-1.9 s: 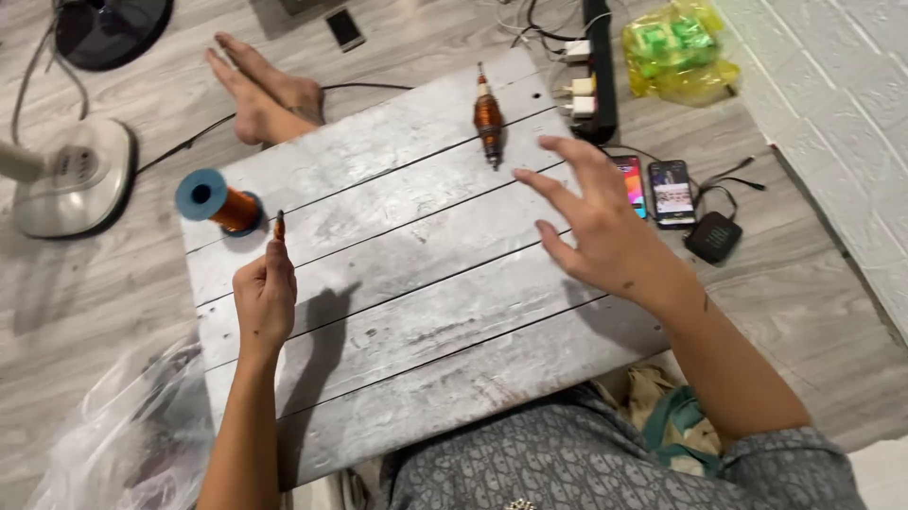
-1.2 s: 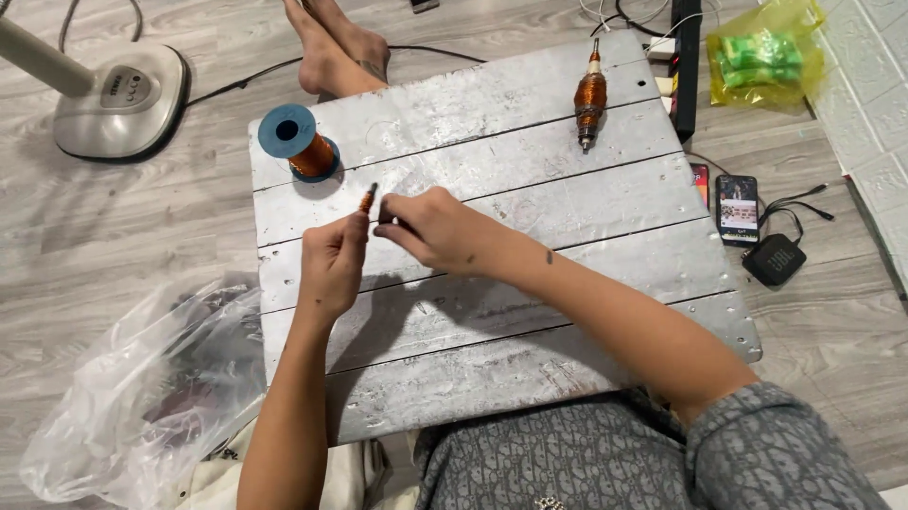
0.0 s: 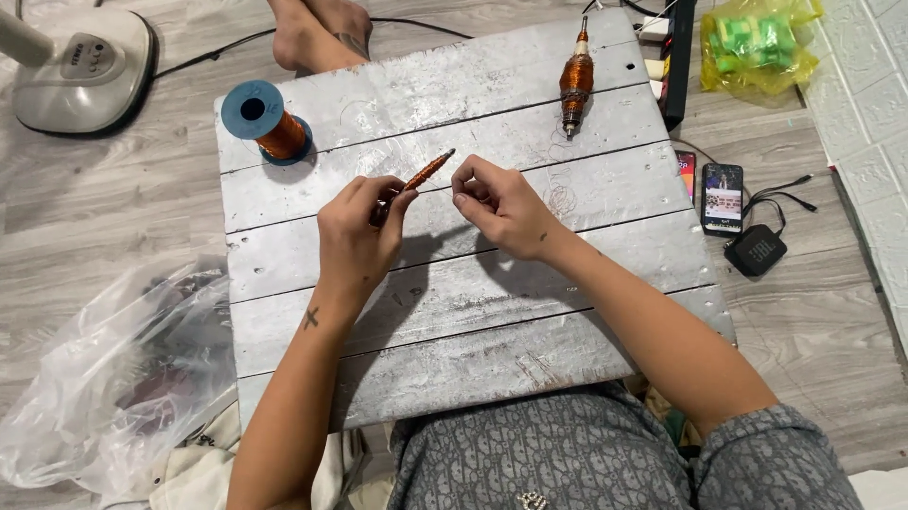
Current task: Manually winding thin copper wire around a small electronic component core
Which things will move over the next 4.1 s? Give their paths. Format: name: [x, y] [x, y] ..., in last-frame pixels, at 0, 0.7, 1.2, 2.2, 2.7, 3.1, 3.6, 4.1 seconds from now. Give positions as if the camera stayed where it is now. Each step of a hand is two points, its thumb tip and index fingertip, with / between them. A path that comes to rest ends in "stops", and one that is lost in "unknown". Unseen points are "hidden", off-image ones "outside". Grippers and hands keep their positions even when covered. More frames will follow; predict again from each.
small copper-wound core rod: [416, 180] [442, 217] [412, 183] [445, 240] [403, 179] [435, 240] [432, 237] [412, 183]
left hand: [413, 186]/[403, 187] [427, 215]/[429, 223] [405, 192]/[408, 203] [425, 243]/[424, 262] [391, 184]/[400, 209] [417, 243]/[414, 256] [420, 233]/[420, 258] [398, 192]/[401, 214]
right hand: [459, 196]/[458, 198] [458, 189]/[459, 185] [452, 209]/[436, 199] [450, 203]/[457, 200] [441, 199]/[440, 200] [438, 211]/[445, 206] [436, 210]/[437, 207] [448, 216]/[446, 212]

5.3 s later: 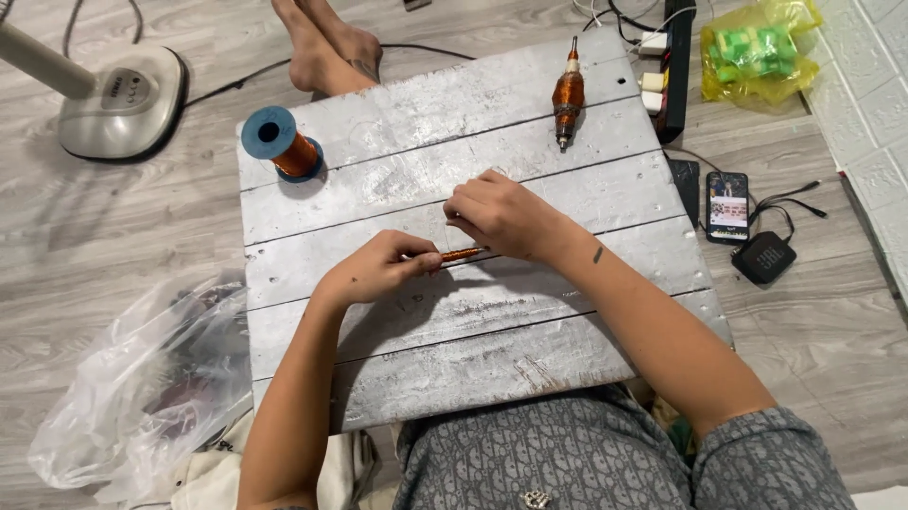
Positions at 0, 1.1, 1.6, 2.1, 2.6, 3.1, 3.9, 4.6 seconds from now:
small copper-wound core rod: [451, 256] [460, 241] [450, 218] [434, 202] [463, 250] [437, 204] [445, 213] [469, 255]
left hand: [432, 257]/[438, 273] [453, 243]/[442, 258] [443, 220]/[423, 252] [431, 214]/[419, 228] [458, 255]/[436, 274] [427, 208]/[421, 241] [436, 224]/[427, 237] [458, 255]/[457, 264]
right hand: [447, 217]/[454, 213] [466, 211]/[468, 209] [460, 226]/[448, 220] [458, 226]/[456, 223] [463, 226]/[464, 222] [459, 232]/[455, 228] [469, 234]/[472, 234] [470, 224]/[473, 222]

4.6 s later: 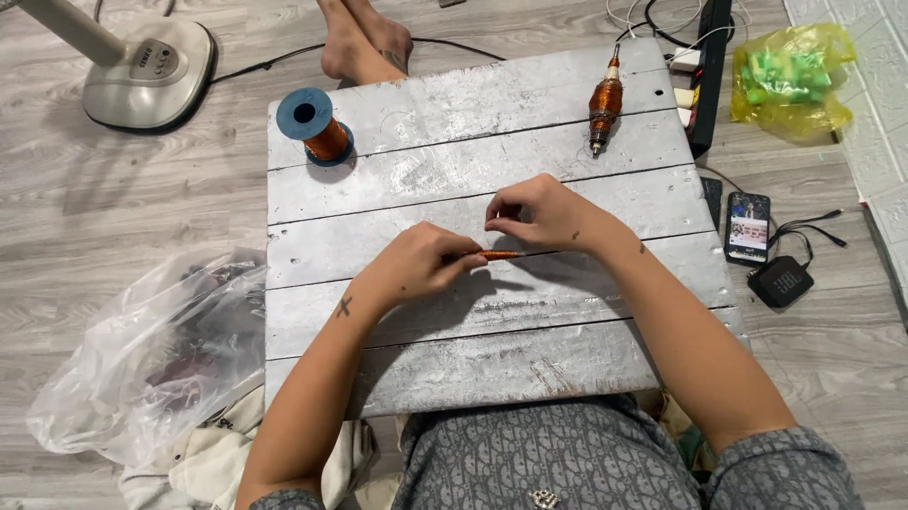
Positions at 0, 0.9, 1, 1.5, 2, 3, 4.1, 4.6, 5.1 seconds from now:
small copper-wound core rod: [490, 255] [457, 206] [456, 199] [461, 198] [480, 235] [472, 239] [472, 252] [455, 221] [449, 215]
left hand: [479, 253]/[476, 264] [456, 212]/[455, 186] [456, 208]/[459, 190] [459, 207]/[460, 215] [472, 243]/[466, 243] [471, 246]/[464, 247] [470, 262]/[468, 260] [458, 231]/[455, 223] [447, 223]/[450, 221]
right hand: [492, 225]/[496, 223] [483, 217]/[478, 215] [483, 216]/[480, 212] [486, 212]/[494, 208] [482, 213]/[480, 212] [476, 224]/[478, 219] [480, 222]/[480, 225] [473, 232]/[475, 233] [474, 228]/[474, 228]

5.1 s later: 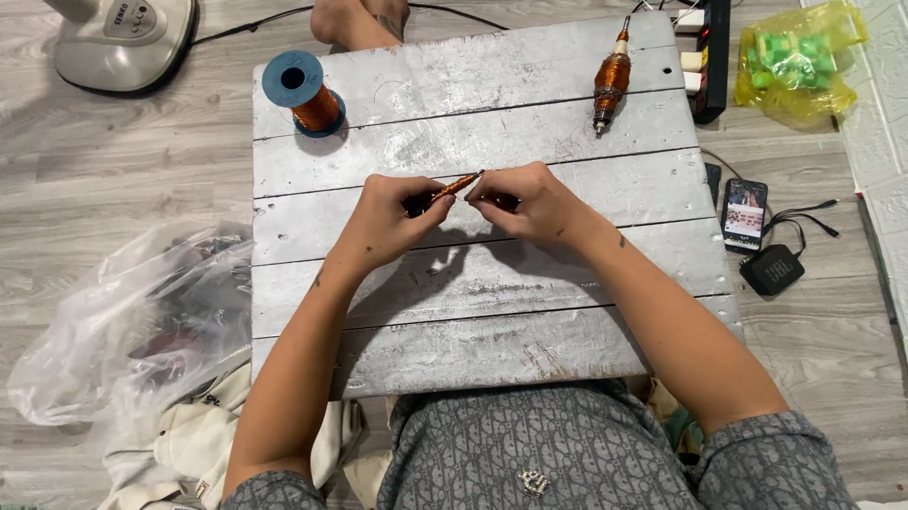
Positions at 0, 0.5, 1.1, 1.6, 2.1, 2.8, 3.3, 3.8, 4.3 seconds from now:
small copper-wound core rod: [450, 188] [469, 224] [449, 187] [472, 220] [456, 200] [459, 196] [466, 205] [459, 189] [454, 179]
left hand: [447, 197]/[451, 195] [464, 233]/[464, 226] [448, 195]/[448, 193] [465, 229]/[473, 223] [459, 209]/[457, 202] [455, 204]/[458, 212] [462, 215]/[457, 214] [451, 198]/[460, 205] [449, 189]/[455, 203]

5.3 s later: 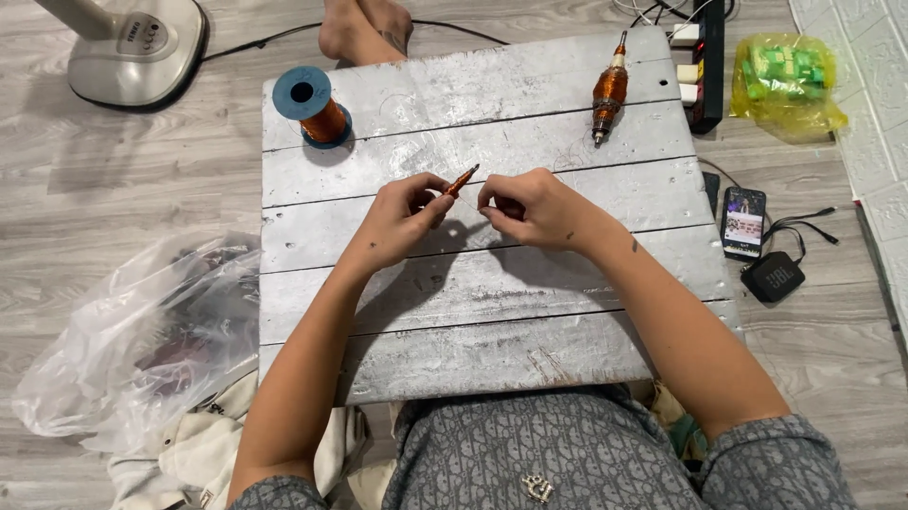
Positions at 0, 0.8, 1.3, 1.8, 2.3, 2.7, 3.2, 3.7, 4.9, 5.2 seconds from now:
small copper-wound core rod: [454, 187] [483, 247] [458, 193] [482, 247] [464, 220] [432, 173] [430, 172] [435, 175] stops
left hand: [447, 197]/[454, 197] [475, 249]/[471, 267] [453, 200]/[454, 217] [476, 250]/[470, 269] [465, 227]/[465, 228] [432, 178]/[443, 194] [433, 175]/[441, 196] [437, 180]/[449, 198] [442, 185]/[449, 199] [443, 185]/[448, 201]
right hand: [488, 213]/[483, 211] [479, 210]/[483, 209] [476, 223]/[481, 221] [486, 221]/[489, 221] [481, 231]/[487, 231] [477, 216]/[467, 175] [478, 197]/[464, 166] [465, 216]/[470, 190] [481, 189]/[481, 186] [478, 197]/[481, 199]

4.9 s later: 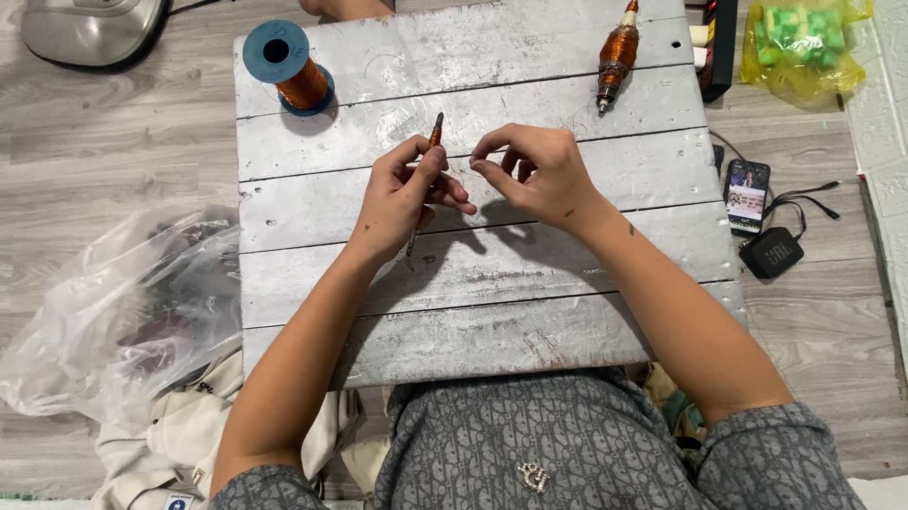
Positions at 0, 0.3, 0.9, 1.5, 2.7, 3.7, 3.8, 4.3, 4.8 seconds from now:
small copper-wound core rod: [434, 142] [434, 143] [431, 143] [432, 147] [445, 158] [447, 162] [443, 159] [435, 153] [432, 149]
left hand: [437, 150]/[444, 166] [438, 150]/[443, 168] [436, 149]/[446, 167] [443, 152]/[452, 161] [447, 163]/[458, 183] [447, 168]/[458, 185] [439, 165]/[450, 185] [435, 153]/[444, 181] [430, 149]/[440, 175]
right hand: [479, 156]/[479, 152] [476, 164]/[480, 166] [480, 157]/[475, 147] [479, 153]/[473, 140] [477, 170]/[460, 154] [479, 174]/[465, 162] [479, 172]/[472, 169] [494, 171]/[480, 184] [483, 167]/[478, 183]

